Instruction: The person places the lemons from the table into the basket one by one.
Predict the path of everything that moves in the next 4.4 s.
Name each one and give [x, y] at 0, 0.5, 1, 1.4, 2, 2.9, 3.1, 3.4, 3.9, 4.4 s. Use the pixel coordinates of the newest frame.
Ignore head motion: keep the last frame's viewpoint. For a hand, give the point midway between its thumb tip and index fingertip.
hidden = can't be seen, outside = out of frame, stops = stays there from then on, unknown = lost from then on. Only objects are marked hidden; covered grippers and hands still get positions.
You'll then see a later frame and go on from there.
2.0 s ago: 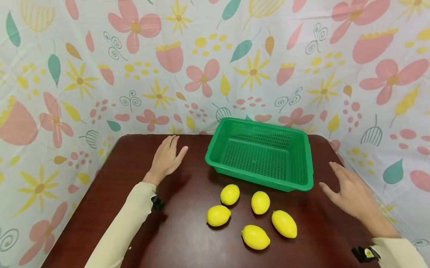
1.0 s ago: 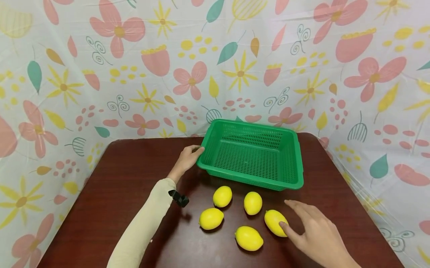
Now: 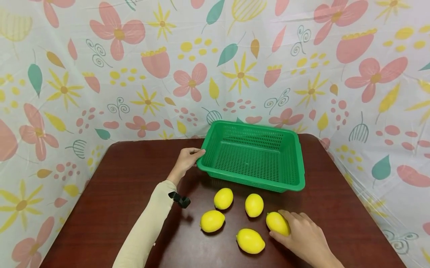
yellow lemon: [278, 224] [279, 222] [285, 211] [290, 182] [275, 147] [263, 145] [263, 148] stops
right hand: [281, 223] [282, 220] [287, 210] [291, 183] [278, 147] [268, 145] [268, 147] [267, 149] [267, 149] [270, 145]

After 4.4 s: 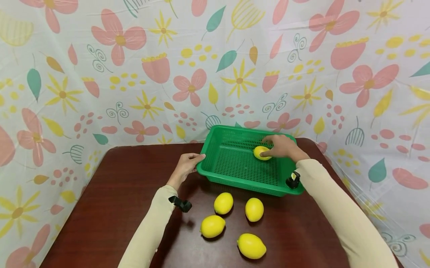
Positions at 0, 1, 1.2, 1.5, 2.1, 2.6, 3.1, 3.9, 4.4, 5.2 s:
yellow lemon: [251, 246] [251, 246] [251, 246] [251, 246] [251, 246] [252, 246] [253, 242] [266, 211] [264, 177] [257, 153]
right hand: [268, 148] [269, 195] [264, 213] [261, 231] [256, 246] [254, 248] [256, 243] [271, 211] [268, 177] [262, 152]

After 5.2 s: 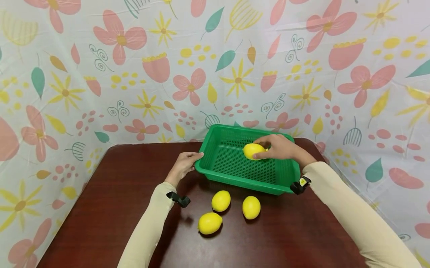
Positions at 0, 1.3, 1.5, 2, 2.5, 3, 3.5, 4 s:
yellow lemon: [254, 151] [239, 147] stops
right hand: [259, 151] [244, 147] [244, 148] [245, 149] [248, 144] [256, 150] [256, 181] [257, 202]

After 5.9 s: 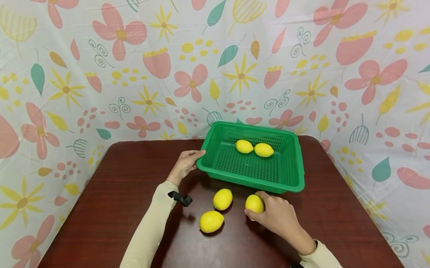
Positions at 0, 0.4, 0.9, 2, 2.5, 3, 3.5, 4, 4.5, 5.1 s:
yellow lemon: [254, 205] [253, 204] [255, 185] [241, 147] [234, 142] [229, 145] [227, 149] stops
right hand: [257, 204] [255, 202] [256, 183] [244, 146] [237, 141] [232, 144] [231, 150] [231, 150] [232, 146] [235, 142]

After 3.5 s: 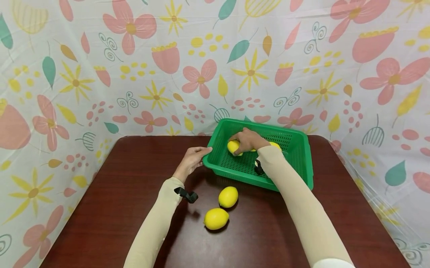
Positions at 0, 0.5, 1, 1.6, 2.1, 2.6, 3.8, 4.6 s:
right hand: [238, 148] [238, 148] [239, 144] [242, 140] [237, 168] [226, 204] [221, 221] [221, 220]

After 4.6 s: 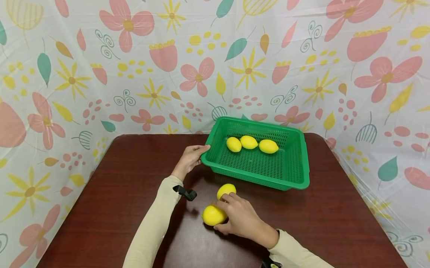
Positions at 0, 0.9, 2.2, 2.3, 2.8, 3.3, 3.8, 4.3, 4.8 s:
yellow lemon: [214, 215] [236, 183] [260, 148] [259, 148] [258, 151] [255, 154] stops
right hand: [220, 217] [242, 186] [265, 148] [265, 148] [264, 151] [262, 154] [261, 155] [263, 153] [264, 145]

